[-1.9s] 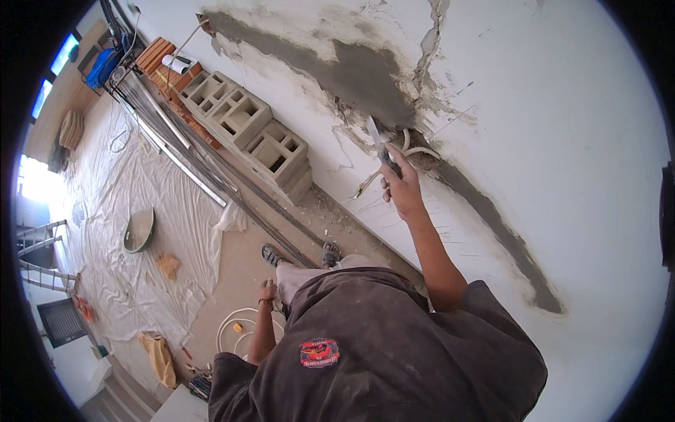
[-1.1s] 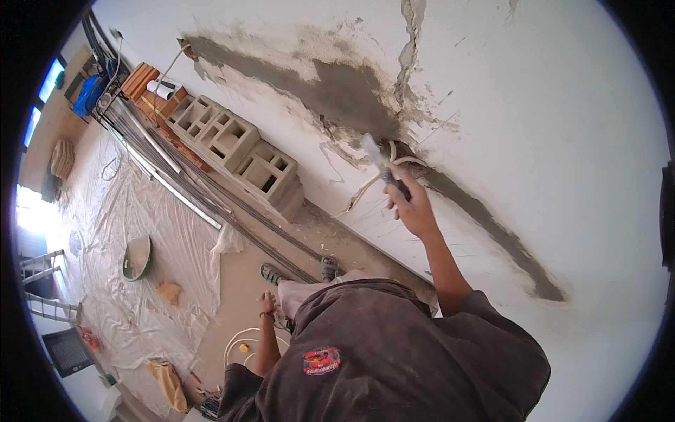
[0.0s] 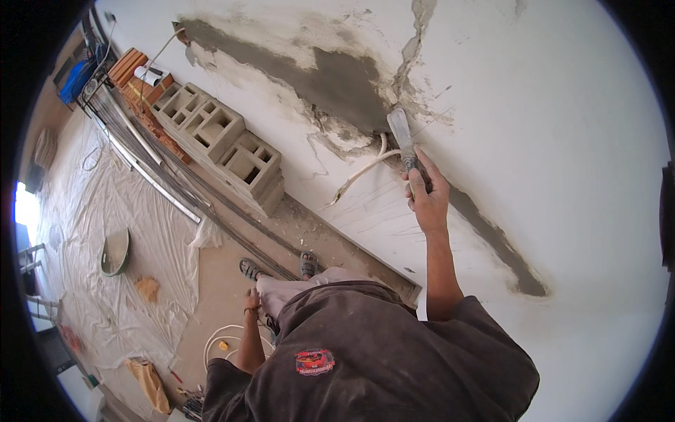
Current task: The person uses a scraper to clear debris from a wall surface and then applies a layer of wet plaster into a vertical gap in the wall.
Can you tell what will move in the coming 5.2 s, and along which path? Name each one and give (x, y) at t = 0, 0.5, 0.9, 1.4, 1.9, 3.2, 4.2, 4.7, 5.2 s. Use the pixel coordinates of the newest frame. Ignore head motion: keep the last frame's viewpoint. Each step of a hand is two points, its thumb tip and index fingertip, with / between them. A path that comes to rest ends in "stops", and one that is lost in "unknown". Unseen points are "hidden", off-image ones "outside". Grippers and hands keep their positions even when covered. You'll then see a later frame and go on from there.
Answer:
metal scraper with green and black handle: (407, 151) (394, 127) (385, 118) (384, 115) (383, 84) (327, 48) (332, 40) (328, 43) outside
left hand: (254, 287)/(256, 289) (257, 286)/(259, 287) (253, 283)/(256, 286) (240, 269)/(242, 274) (223, 258)/(224, 263) (202, 264)/(207, 269) (203, 274)/(208, 279) (196, 262)/(203, 268) (201, 261)/(205, 261)
right hand: (411, 169)/(413, 147) (399, 140)/(400, 118) (389, 134)/(393, 110) (386, 130)/(393, 109) (395, 98)/(391, 79) (335, 38)/(343, 34) (334, 34)/(339, 29) (337, 40)/(338, 34) outside

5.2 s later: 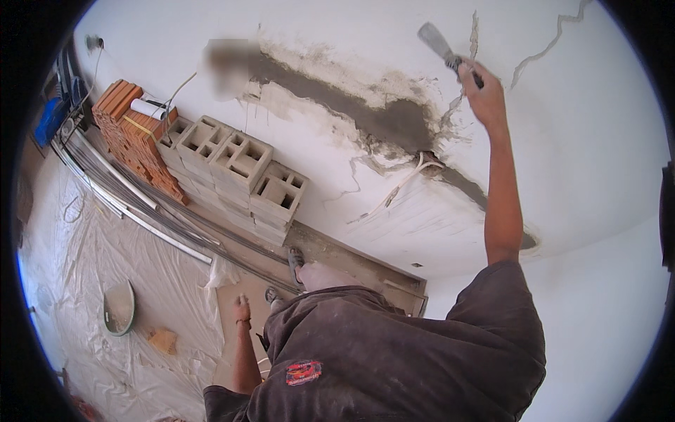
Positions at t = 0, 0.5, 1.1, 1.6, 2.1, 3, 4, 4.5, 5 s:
metal scraper with green and black handle: (451, 59) (422, 146) (386, 144) (340, 147) (293, 111) (281, 116) (276, 117) (275, 121) (283, 122)
left hand: (243, 292)/(244, 293) (365, 159)/(358, 141) (330, 88)/(305, 75) (290, 134)/(284, 123) (193, 247)/(197, 253) (221, 261)/(229, 275) (210, 276)/(214, 284) (204, 270)/(208, 276) (204, 271)/(208, 278)
right hand: (461, 71)/(460, 63) (434, 156)/(426, 143) (398, 149)/(386, 141) (346, 149)/(341, 142) (293, 113)/(295, 108) (284, 120)/(286, 115) (277, 121)/(280, 116) (275, 126)/(278, 122) (280, 122)/(283, 119)

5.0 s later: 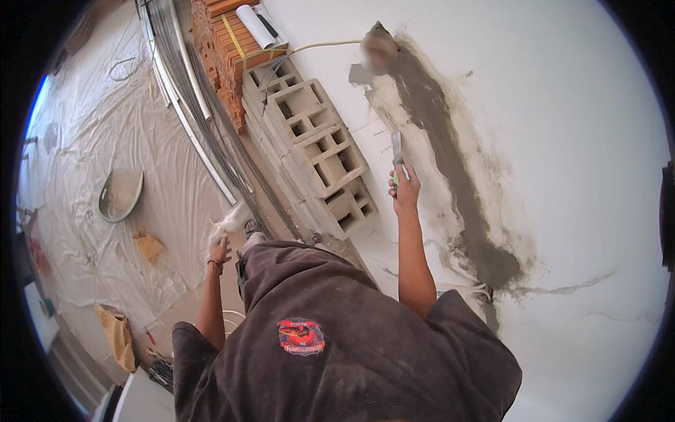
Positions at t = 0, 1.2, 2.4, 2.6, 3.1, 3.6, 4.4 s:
metal scraper with green and black handle: (398, 159) (364, 227) (404, 157) (396, 152) (396, 143) (396, 147) (394, 133)
left hand: (226, 233)/(226, 237) (370, 120)/(378, 121) (248, 221)/(250, 219) (237, 260)/(237, 256) (253, 249)/(260, 256) (253, 256)/(255, 262) (246, 250)/(245, 254)
right hand: (395, 160)/(398, 153) (367, 229)/(363, 229) (399, 161)/(399, 160) (394, 158)/(396, 156) (396, 153)/(398, 153) (394, 151)/(400, 148) (396, 145)/(397, 143)

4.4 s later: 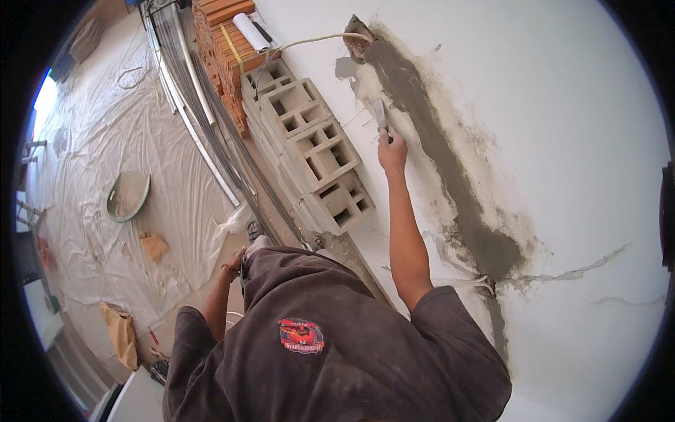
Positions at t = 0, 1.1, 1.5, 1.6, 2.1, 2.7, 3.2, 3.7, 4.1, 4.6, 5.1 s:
metal scraper with green and black handle: (382, 123) (390, 142) (391, 146) (393, 147) (399, 152) (382, 133) (371, 114) (371, 94) (368, 86) (356, 81) (355, 82)
left hand: (244, 247)/(245, 252) (241, 243)/(243, 248) (230, 232)/(230, 237) (226, 232)/(227, 236) (212, 226)/(213, 231) (209, 226)/(210, 232) (201, 230)/(202, 234) (204, 230)/(206, 233) (199, 240)/(201, 244) (201, 228)/(205, 232) (188, 211)/(190, 214)
right hand: (383, 134)/(386, 134) (385, 152)/(392, 139) (385, 153)/(391, 143) (387, 152)/(394, 141) (380, 161)/(388, 153) (379, 141)/(387, 132) (368, 121)/(375, 110) (363, 98)/(370, 87) (360, 93)/(366, 81) (355, 93)/(361, 83) (352, 90)/(358, 80)

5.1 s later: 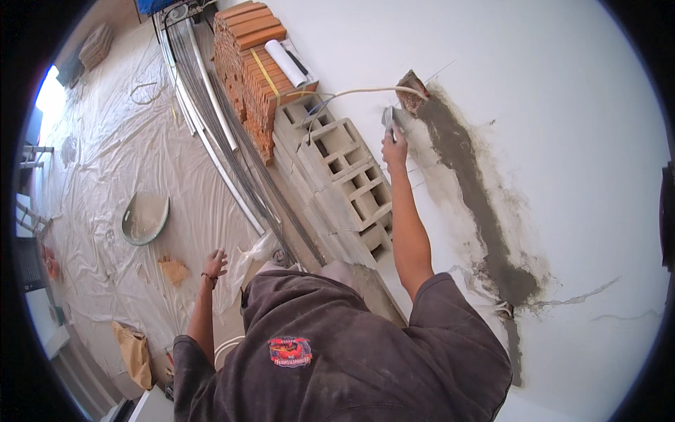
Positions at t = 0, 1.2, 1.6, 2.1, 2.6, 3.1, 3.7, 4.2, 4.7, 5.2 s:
metal scraper with green and black handle: (389, 126) (391, 137) (385, 129) (393, 127) (380, 117) (398, 139) (382, 116) (399, 143) (353, 291) (313, 337)
left hand: (222, 249)/(221, 251) (234, 262)/(232, 253) (225, 239)/(224, 230) (226, 225)/(227, 215) (228, 212)/(229, 197) (245, 235)/(245, 221) (259, 249)/(258, 233) (261, 274)/(255, 259) (271, 291)/(269, 274) (256, 316)/(256, 299)
right hand: (388, 134)/(392, 123) (380, 144)/(384, 133) (381, 135)/(384, 125) (387, 132)/(390, 122) (381, 124)/(385, 113) (397, 146)/(401, 136) (381, 122)/(388, 112) (395, 153)/(401, 149) (355, 298)/(358, 295) (309, 341)/(315, 338)

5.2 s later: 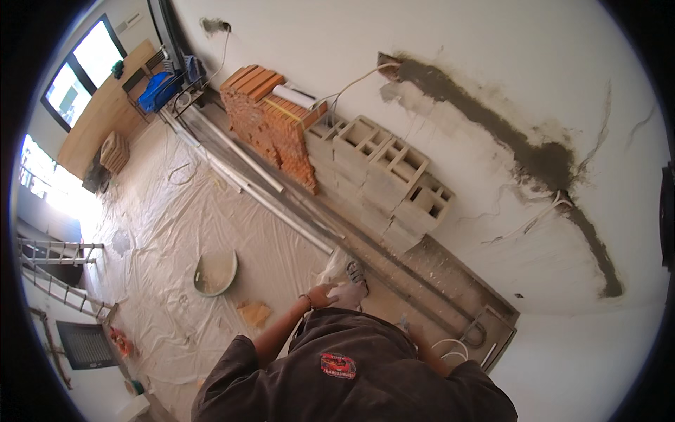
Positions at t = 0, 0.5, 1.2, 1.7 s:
metal scraper with green and black handle: (404, 326) (384, 316) (253, 208) (301, 214)
left hand: (339, 300)/(337, 287) (281, 312)/(278, 311) (234, 314)/(237, 317) (213, 254)/(213, 257)
right hand: (401, 331)/(407, 328) (382, 313)/(389, 314) (256, 203)/(254, 207) (291, 216)/(298, 220)

